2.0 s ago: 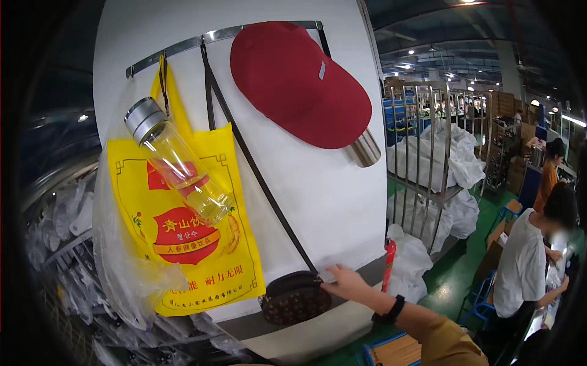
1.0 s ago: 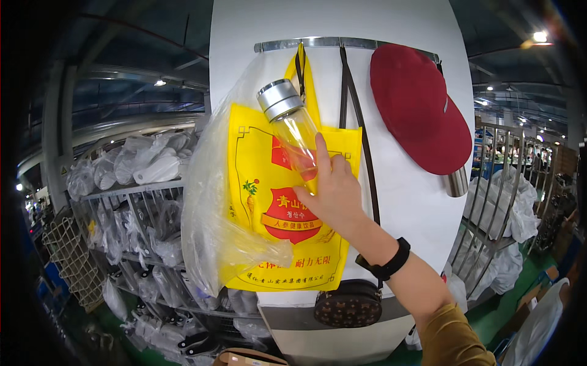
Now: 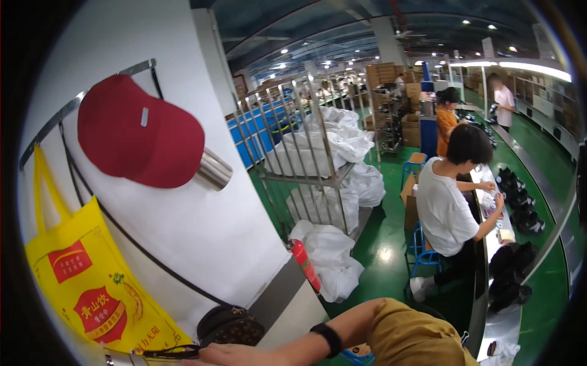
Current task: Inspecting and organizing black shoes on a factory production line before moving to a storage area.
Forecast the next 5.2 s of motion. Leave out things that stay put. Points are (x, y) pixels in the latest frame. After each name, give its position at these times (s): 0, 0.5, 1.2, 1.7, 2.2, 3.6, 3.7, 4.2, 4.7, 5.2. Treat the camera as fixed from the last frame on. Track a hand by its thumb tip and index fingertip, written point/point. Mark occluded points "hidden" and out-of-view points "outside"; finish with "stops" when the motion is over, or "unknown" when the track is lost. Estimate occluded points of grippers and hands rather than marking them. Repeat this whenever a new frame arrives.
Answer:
stainless steel thermos: (211, 168) (211, 168) (210, 111) (184, 198) (181, 341) hidden hidden hidden hidden hidden
right hand: outside/(182, 362) (216, 183)/(220, 139) (233, 147)/(236, 106) unknown

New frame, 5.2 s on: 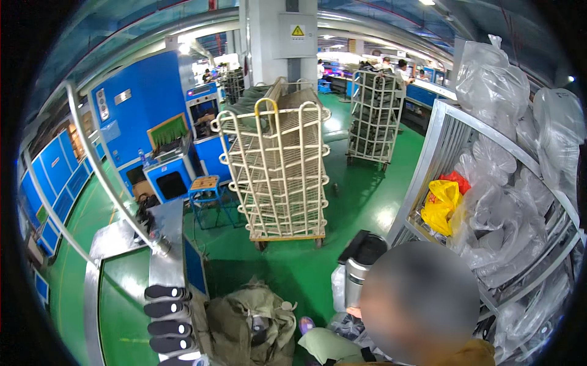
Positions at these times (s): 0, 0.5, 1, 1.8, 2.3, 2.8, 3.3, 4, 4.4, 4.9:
clear glass bottle with silver lid: outside (216, 319) (200, 259) (161, 224) (154, 223) (144, 193) (136, 189) (107, 214) (88, 206) hidden
stainless steel thermos: (360, 273) (271, 216) (260, 198) (187, 135) (167, 124) (161, 124) (168, 121) (120, 140) (108, 144) (90, 159)
left hand: outside (219, 283)/(205, 283) (210, 252)/(195, 261) (170, 219)/(162, 225) (161, 217)/(153, 225) (148, 189)/(142, 197) (140, 184)/(134, 193) (111, 210)/(108, 215) (90, 204)/(87, 208) (78, 216)/(76, 222)
right hand: (346, 311)/(361, 277) (276, 233)/(278, 209) (264, 212)/(260, 196) (179, 151)/(184, 141) (161, 136)/(165, 127) (157, 136)/(158, 127) (164, 131)/(163, 127) (118, 151)/(118, 144) (106, 154)/(107, 147) (87, 168)/(89, 162)

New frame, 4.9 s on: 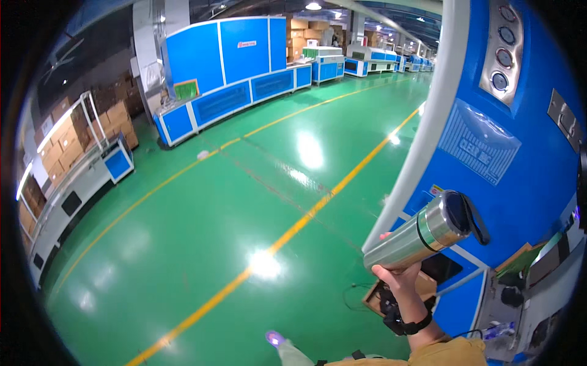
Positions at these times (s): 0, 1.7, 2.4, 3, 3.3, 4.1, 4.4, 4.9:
clear glass bottle with silver lid: hidden (145, 148) (130, 154) (118, 152) (115, 150) (105, 141) (104, 138) hidden
stainless steel thermos: (418, 235) (207, 114) hidden hidden (138, 111) (126, 120) (121, 123) (117, 122)
left hand: outside (151, 159)/(147, 157) (134, 150)/(129, 158) (122, 147)/(117, 155) (118, 146)/(113, 154) (109, 139)/(104, 142) (107, 136)/(104, 140) (105, 137)/(104, 137)
right hand: (373, 267)/(396, 232) (192, 128)/(200, 119) (163, 121)/(169, 113) (143, 121)/(147, 114) (135, 121)/(139, 115) (123, 126)/(125, 122) (118, 128)/(121, 124) (114, 126)/(119, 122)

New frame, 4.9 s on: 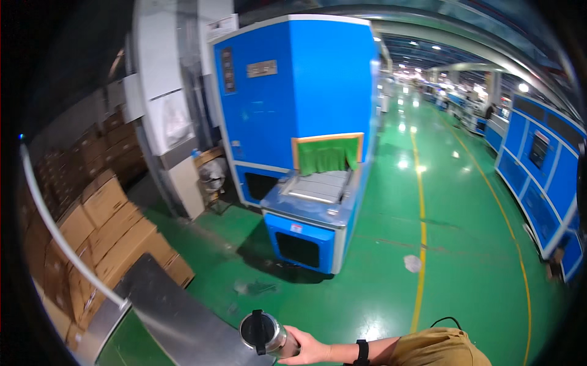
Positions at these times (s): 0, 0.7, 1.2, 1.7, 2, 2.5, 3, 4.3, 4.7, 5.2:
clear glass bottle with silver lid: hidden hidden (231, 318) (194, 281) (183, 235) (160, 228) (138, 203) (125, 182) (125, 176) (126, 169)
stainless steel thermos: (269, 335) (291, 273) (321, 220) (260, 183) (227, 175) (193, 167) (165, 165) (128, 154) (124, 156) (134, 152)
left hand: outside (239, 339)/(221, 337) (235, 312)/(221, 318) (205, 274)/(197, 285) (190, 229)/(179, 242) (166, 223)/(159, 230) (145, 200)/(139, 204) (126, 180)/(124, 182) (124, 178)/(123, 180) (122, 177)/(121, 179)
right hand: (280, 362)/(280, 327) (299, 303)/(302, 272) (311, 243)/(308, 230) (249, 204)/(255, 190) (219, 188)/(224, 175) (192, 179)/(193, 172) (164, 175)/(166, 167) (125, 162)/(128, 157) (122, 162)/(125, 159) (130, 157)/(134, 153)

